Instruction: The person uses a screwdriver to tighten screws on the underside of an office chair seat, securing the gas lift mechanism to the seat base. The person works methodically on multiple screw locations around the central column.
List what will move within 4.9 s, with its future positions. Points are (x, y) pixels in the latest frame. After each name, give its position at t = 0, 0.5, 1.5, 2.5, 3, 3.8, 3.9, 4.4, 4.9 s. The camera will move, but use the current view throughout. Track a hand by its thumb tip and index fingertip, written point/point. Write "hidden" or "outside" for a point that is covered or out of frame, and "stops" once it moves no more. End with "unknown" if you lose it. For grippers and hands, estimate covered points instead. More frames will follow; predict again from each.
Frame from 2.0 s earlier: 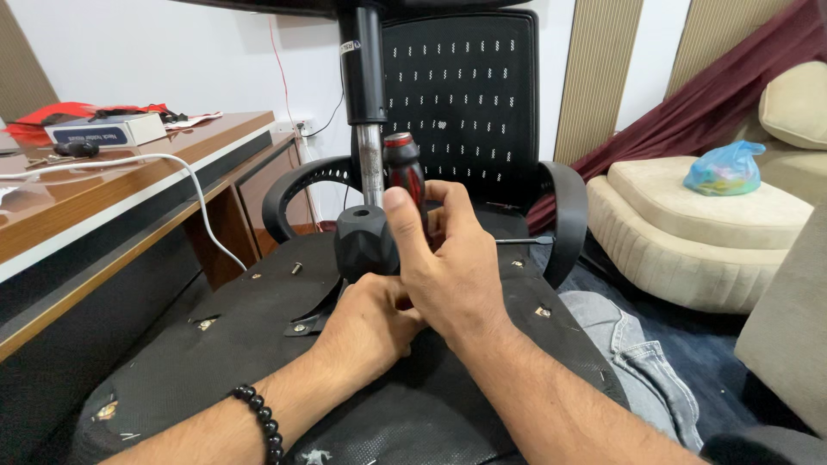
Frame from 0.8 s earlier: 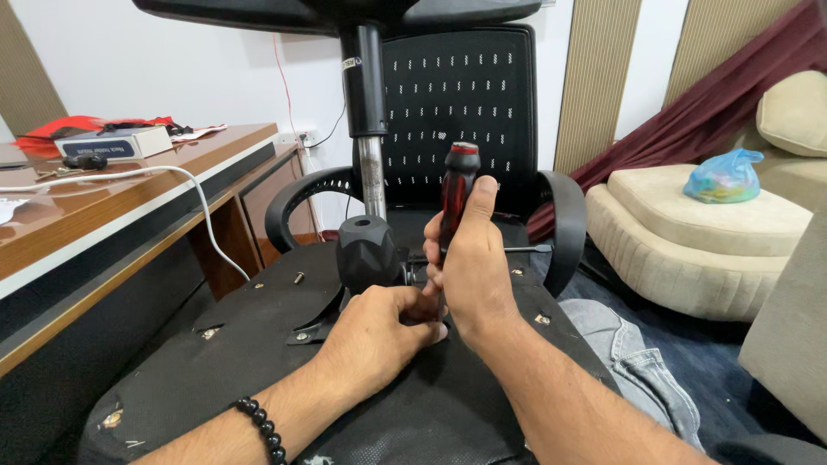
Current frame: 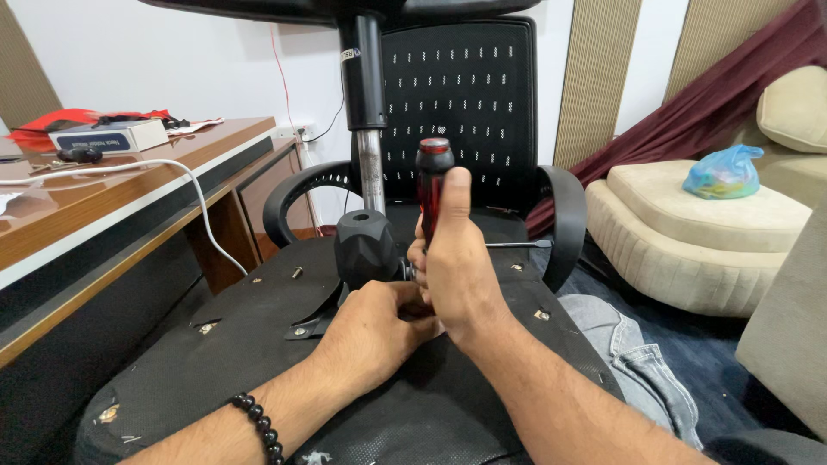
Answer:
red and black screwdriver: (430, 194) (439, 194) (424, 190) (402, 193) (461, 155) (440, 193) (445, 194) (425, 200) (441, 202)
left hand: (440, 324)/(429, 316) (450, 315)/(434, 318) (433, 314)/(431, 315) (420, 318)/(421, 333) (447, 314)/(436, 319) (444, 308)/(430, 316) (444, 305)/(441, 303) (433, 311)/(428, 316) (431, 319)/(423, 324)
right hand: (469, 177)/(426, 245) (480, 178)/(430, 253) (401, 197)/(434, 202) (437, 188)/(394, 251) (460, 173)/(435, 228) (410, 211)/(438, 216) (413, 216)/(446, 216) (401, 224)/(433, 222) (418, 223)/(443, 228)

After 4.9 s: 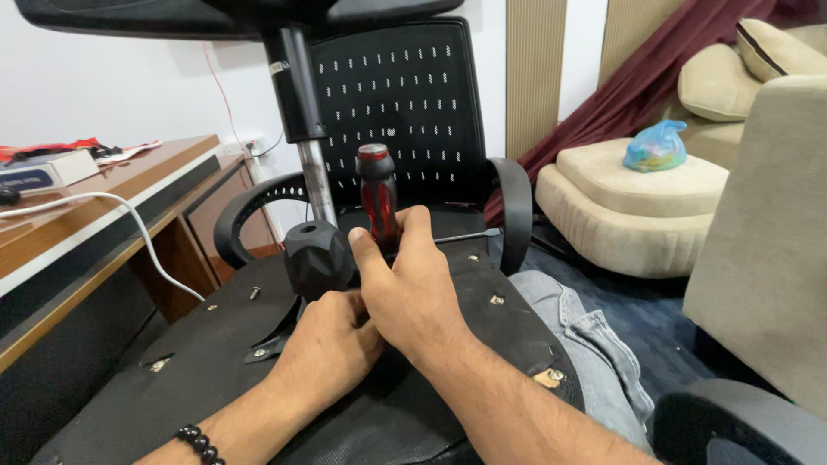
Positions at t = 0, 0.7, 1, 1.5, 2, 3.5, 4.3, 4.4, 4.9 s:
red and black screwdriver: (380, 207) (387, 201) (363, 206) (335, 217) (351, 213) (385, 192) (365, 193) (366, 193) (360, 191)
left hand: (387, 322)/(381, 327) (385, 319)/(384, 323) (378, 313)/(374, 322) (382, 316)/(375, 337) (385, 319)/(382, 317) (392, 313)/(393, 310) (385, 314)/(387, 310) stops
right hand: (358, 230)/(386, 232) (360, 231)/(385, 244) (349, 240)/(372, 248) (328, 252)/(372, 232) (337, 254)/(374, 248) (389, 211)/(381, 227) (357, 226)/(380, 230) (360, 220)/(380, 236) (371, 206)/(362, 234)

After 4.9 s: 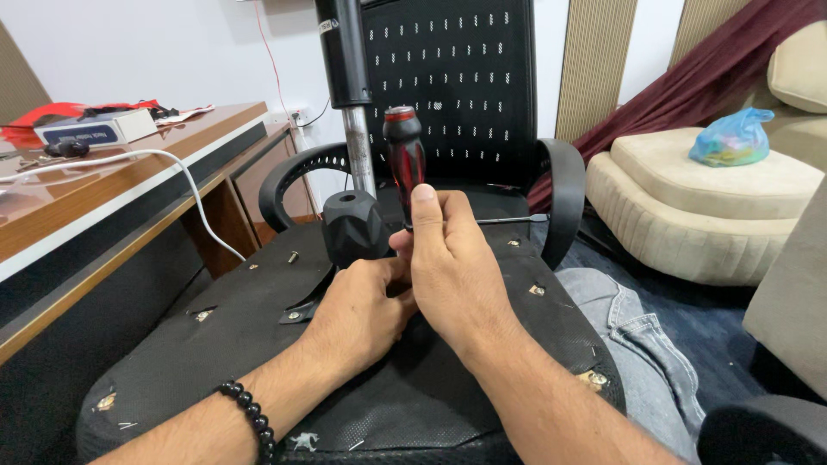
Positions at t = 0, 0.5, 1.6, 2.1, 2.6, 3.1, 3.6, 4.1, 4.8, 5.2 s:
red and black screwdriver: (407, 164) (414, 159) (455, 165) (422, 169) (417, 152) (432, 133) (413, 184) (436, 141) (432, 180) (437, 149)
left hand: (424, 289)/(419, 288) (426, 290)/(419, 287) (434, 292)/(426, 296) (429, 295)/(422, 291) (433, 291)/(427, 292) (430, 294)/(426, 296) (432, 295)/(433, 309) (438, 292)/(427, 298) (438, 292)/(437, 297) (437, 291)/(428, 286)
right hand: (419, 180)/(405, 210) (421, 189)/(409, 222) (436, 186)/(444, 190) (394, 178)/(415, 182) (418, 173)/(399, 185) (445, 156)/(421, 193) (452, 150)/(412, 236) (427, 161)/(432, 197) (471, 153)/(427, 237) (421, 160)/(425, 186)

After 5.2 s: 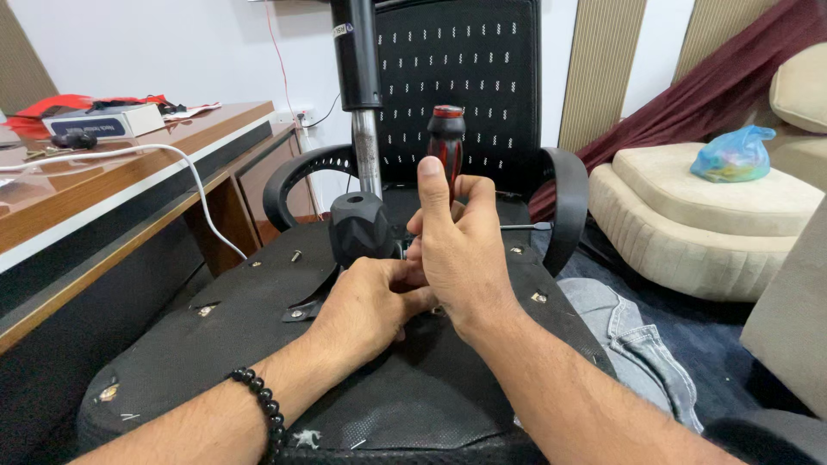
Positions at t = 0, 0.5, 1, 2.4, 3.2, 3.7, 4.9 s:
red and black screwdriver: (447, 155) (437, 180) (454, 150) (422, 158) (427, 185) (452, 166) (402, 164)
right hand: (431, 166)/(433, 191) (466, 161)/(428, 200) (454, 172)/(440, 185) (420, 181)/(420, 195) (457, 161)/(410, 213) (421, 168)/(410, 216) (411, 194)/(402, 207)

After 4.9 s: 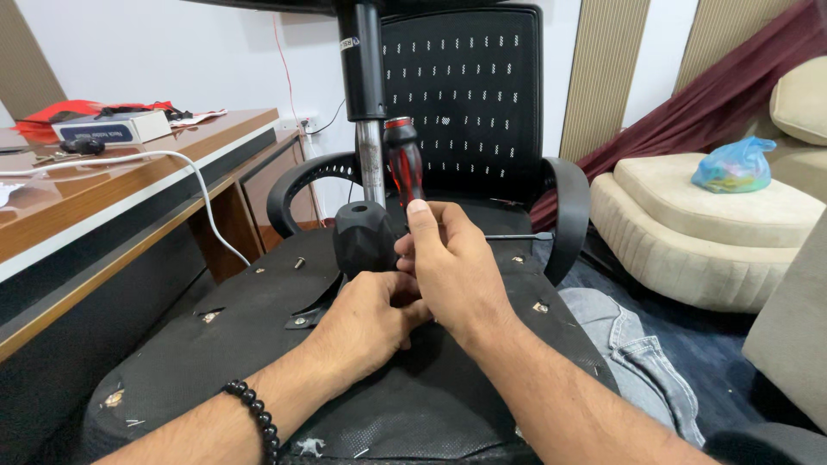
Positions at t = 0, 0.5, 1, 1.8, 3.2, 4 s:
red and black screwdriver: (407, 174) (407, 171) (441, 173) (442, 174) (457, 186) (421, 183)
right hand: (416, 204)/(406, 216) (415, 197)/(418, 212) (444, 196)/(418, 218) (442, 205)/(428, 212) (428, 215)/(455, 217) (399, 201)/(435, 208)

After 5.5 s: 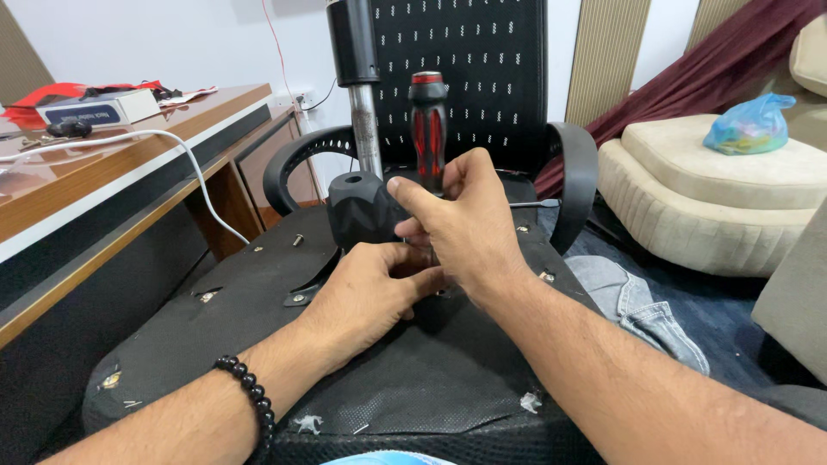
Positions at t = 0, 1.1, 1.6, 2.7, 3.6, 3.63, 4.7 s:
red and black screwdriver: (429, 150) (430, 147) (428, 157) (431, 147) (419, 146) (418, 148) (411, 146)
right hand: (399, 180)/(437, 181) (416, 182)/(402, 182) (394, 187)/(423, 191) (415, 176)/(412, 184) (407, 174)/(420, 179) (405, 179)/(424, 184) (408, 184)/(400, 186)

